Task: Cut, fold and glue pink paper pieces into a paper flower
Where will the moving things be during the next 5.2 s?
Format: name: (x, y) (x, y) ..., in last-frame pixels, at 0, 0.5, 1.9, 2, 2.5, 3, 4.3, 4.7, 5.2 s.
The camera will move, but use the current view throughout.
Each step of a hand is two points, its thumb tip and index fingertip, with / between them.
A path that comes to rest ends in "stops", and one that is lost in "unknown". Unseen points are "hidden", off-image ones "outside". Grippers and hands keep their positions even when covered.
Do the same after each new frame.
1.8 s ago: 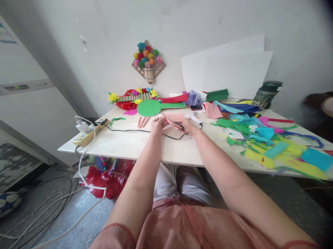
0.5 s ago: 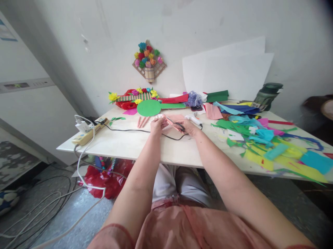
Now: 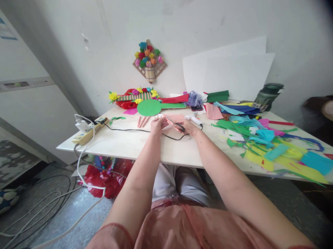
right hand: (171, 125)/(176, 129) (171, 129)/(172, 126) stops

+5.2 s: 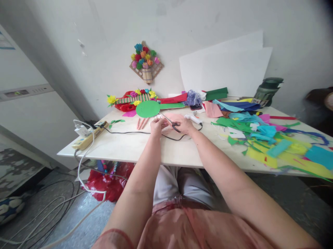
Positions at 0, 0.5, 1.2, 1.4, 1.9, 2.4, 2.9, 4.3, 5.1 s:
left hand: (166, 118)/(164, 121) (166, 118)/(164, 121) (160, 115)/(160, 118) (158, 115)/(158, 117) (162, 116)/(161, 118) (163, 117)/(162, 118) (165, 116)/(165, 119) stops
right hand: (172, 126)/(170, 124) (172, 126)/(171, 124) (173, 121)/(173, 119) (176, 122)/(175, 121) (177, 126)/(179, 125) (176, 119)/(176, 124) (169, 124)/(174, 129) (170, 125)/(172, 128) (170, 124)/(175, 129)

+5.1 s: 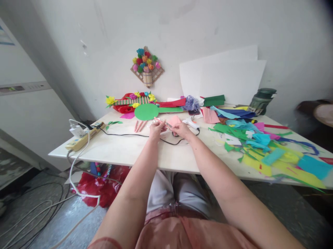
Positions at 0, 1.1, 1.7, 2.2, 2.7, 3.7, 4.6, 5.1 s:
black-handled scissors: (173, 130) (173, 130) (173, 130) (174, 130) (174, 131) (173, 122) (169, 125) (169, 125)
left hand: (165, 120)/(165, 125) (167, 121)/(167, 123) (166, 122)/(165, 124) (159, 121)/(159, 121) (159, 122)/(159, 120) (157, 120)/(159, 119) stops
right hand: (168, 128)/(173, 133) (168, 125)/(171, 132) (169, 126)/(172, 131) (176, 131)/(177, 127) (178, 133)/(176, 130) (168, 124)/(170, 125) (166, 131)/(168, 126) (166, 130)/(168, 125)

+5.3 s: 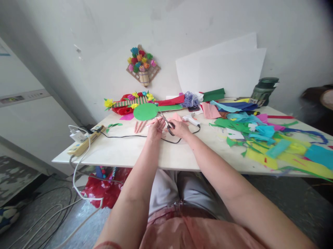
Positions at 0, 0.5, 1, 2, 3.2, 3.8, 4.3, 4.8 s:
black-handled scissors: (168, 124) (168, 124) (168, 124) (168, 123) (173, 119) (179, 115) stops
folded pink paper strip: (161, 122) (162, 122) (162, 122) (161, 122) (158, 120) (169, 119) (169, 120) (166, 119)
left hand: (157, 119)/(159, 117) (158, 119)/(160, 117) (157, 119)/(161, 116) (157, 119)/(160, 116) (160, 118)/(162, 119) (171, 124)/(172, 122) (167, 122)/(167, 120) (159, 118)/(160, 119)
right hand: (165, 129)/(168, 124) (165, 129)/(168, 124) (164, 129)/(167, 125) (167, 128)/(167, 125) (168, 123)/(169, 120) (173, 117)/(176, 114) (177, 113)/(180, 111) (175, 113)/(177, 114)

